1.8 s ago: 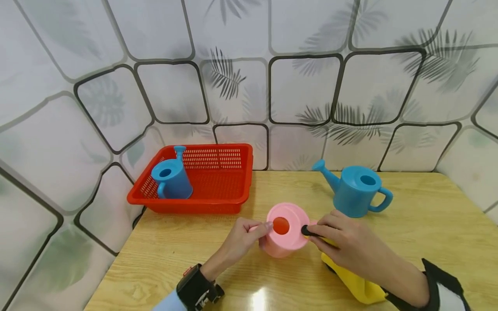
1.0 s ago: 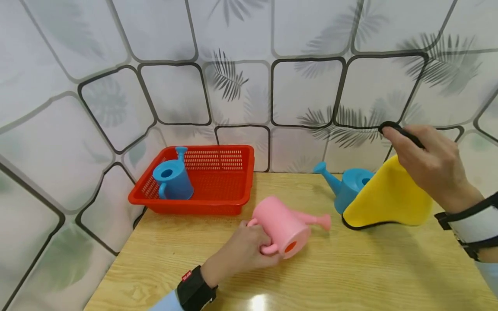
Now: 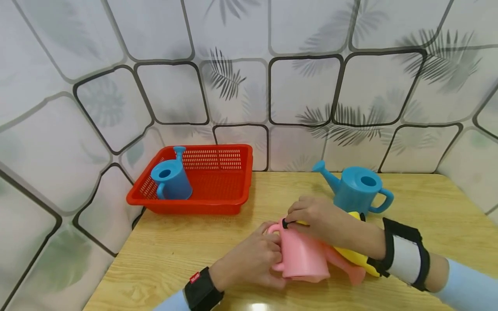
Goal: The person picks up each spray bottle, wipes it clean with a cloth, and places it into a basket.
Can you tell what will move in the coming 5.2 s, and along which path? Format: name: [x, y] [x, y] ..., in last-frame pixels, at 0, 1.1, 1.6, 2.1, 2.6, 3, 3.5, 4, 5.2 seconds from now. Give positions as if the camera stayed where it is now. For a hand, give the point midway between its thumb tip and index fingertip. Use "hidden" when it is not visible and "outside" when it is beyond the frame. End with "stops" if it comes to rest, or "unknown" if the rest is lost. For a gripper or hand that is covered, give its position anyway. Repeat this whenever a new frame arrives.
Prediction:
pink watering can: [303, 252] [292, 237] [290, 239] [297, 253] [297, 252] [296, 252] [293, 247] [286, 240] [290, 248]
yellow cloth with black trim: [358, 252] [348, 231] [350, 229] [356, 258] [354, 258] [353, 257] [355, 229] [350, 231] [357, 229]
left hand: [281, 273] [277, 268] [274, 269] [274, 276] [274, 277] [274, 276] [271, 272] [266, 266] [268, 273]
right hand: [288, 227] [288, 275] [291, 260] [295, 229] [297, 222] [296, 224] [296, 243] [296, 277] [298, 253]

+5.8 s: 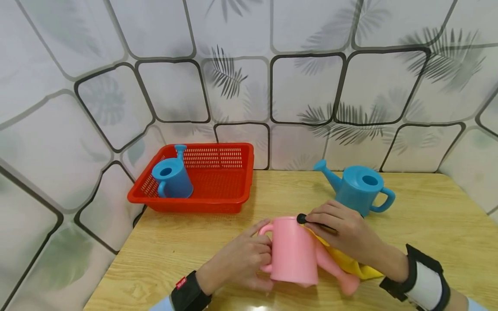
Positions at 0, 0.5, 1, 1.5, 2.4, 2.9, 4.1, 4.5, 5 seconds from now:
pink watering can: [294, 251] [294, 251] [293, 248] [287, 241] [284, 239] [286, 242] [289, 248] [284, 243] [278, 237]
yellow cloth with black trim: [354, 263] [349, 257] [352, 263] [360, 231] [359, 231] [358, 228] [346, 260] [348, 256] [342, 239]
left hand: [270, 274] [269, 274] [270, 272] [264, 266] [261, 265] [261, 268] [265, 272] [261, 270] [255, 262]
right hand: [307, 227] [312, 221] [311, 228] [307, 260] [309, 271] [312, 250] [317, 231] [323, 246] [339, 260]

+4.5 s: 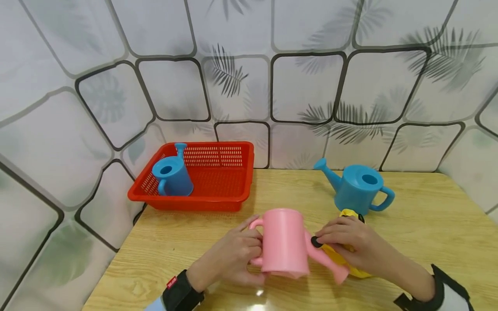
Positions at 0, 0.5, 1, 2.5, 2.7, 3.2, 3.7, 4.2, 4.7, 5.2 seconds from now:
pink watering can: [284, 242] [278, 236] [277, 235] [276, 229] [244, 191] [201, 169] [198, 171] [202, 175] stops
yellow cloth with black trim: [348, 255] [342, 237] [341, 237] [349, 247] stops
left hand: [260, 268] [254, 260] [254, 260] [255, 253] [236, 222] [194, 191] [194, 187] [194, 189] [194, 190] [194, 184]
right hand: [322, 245] [338, 258] [335, 261] [342, 236] [341, 236] [340, 234] [340, 234] [340, 235] [341, 234] [341, 239]

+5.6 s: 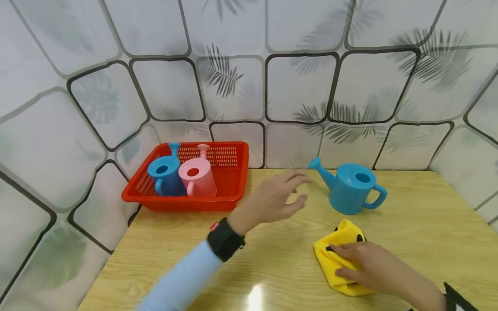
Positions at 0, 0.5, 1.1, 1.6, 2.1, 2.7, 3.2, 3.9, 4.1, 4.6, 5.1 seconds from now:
yellow cloth with black trim: [339, 257] [348, 267] [386, 218] [321, 227] [347, 233] [344, 240] [317, 251] [316, 254] [318, 254] [340, 237] [341, 237]
blue watering can: [352, 188] [345, 184] [283, 217] [297, 227] [295, 221] [293, 224] [291, 238] [289, 238] [287, 234] [282, 228] [281, 229]
left hand: [304, 186] [357, 197] [264, 205] [275, 206] [271, 208] [266, 210] [267, 215] [263, 216] [261, 214] [256, 210] [253, 211]
right hand: [330, 260] [343, 266] [404, 183] [299, 207] [286, 246] [282, 262] [288, 229] [292, 230] [288, 240] [282, 270] [284, 270]

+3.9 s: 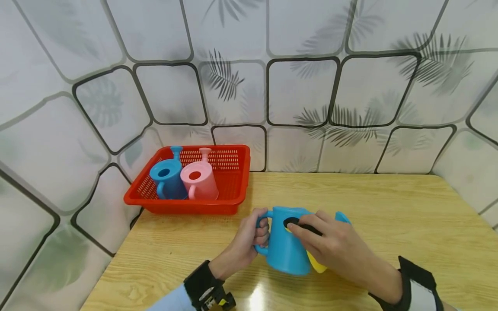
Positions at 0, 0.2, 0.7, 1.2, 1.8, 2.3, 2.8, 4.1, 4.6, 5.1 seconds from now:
yellow cloth with black trim: [316, 257] [318, 257] [341, 241] [341, 241] [325, 266] [325, 264] [336, 237] [323, 266] [334, 255] [327, 266]
blue watering can: [289, 241] [287, 238] [282, 231] [281, 232] [283, 244] [282, 243] [276, 230] [278, 237] [275, 231] [279, 233]
left hand: [264, 219] [262, 218] [256, 213] [254, 214] [257, 221] [256, 220] [246, 214] [248, 219] stops
right hand: [292, 233] [288, 244] [283, 273] [284, 274] [296, 232] [300, 229] [290, 258] [298, 238] [322, 213] [306, 226]

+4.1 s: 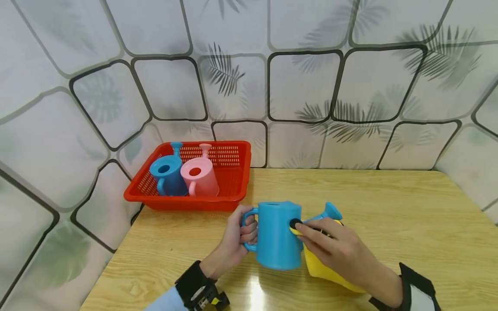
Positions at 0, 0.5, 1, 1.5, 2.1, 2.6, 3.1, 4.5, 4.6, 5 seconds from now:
yellow cloth with black trim: [324, 264] [335, 254] [329, 265] [326, 268] [335, 254] [336, 250] [315, 255] [323, 260] stops
blue watering can: [279, 235] [276, 229] [280, 231] [278, 229] [280, 229] [280, 217] [276, 211] stops
right hand: [299, 236] [324, 211] [308, 224] [303, 231] [319, 212] [327, 204] [295, 228] [307, 222] stops

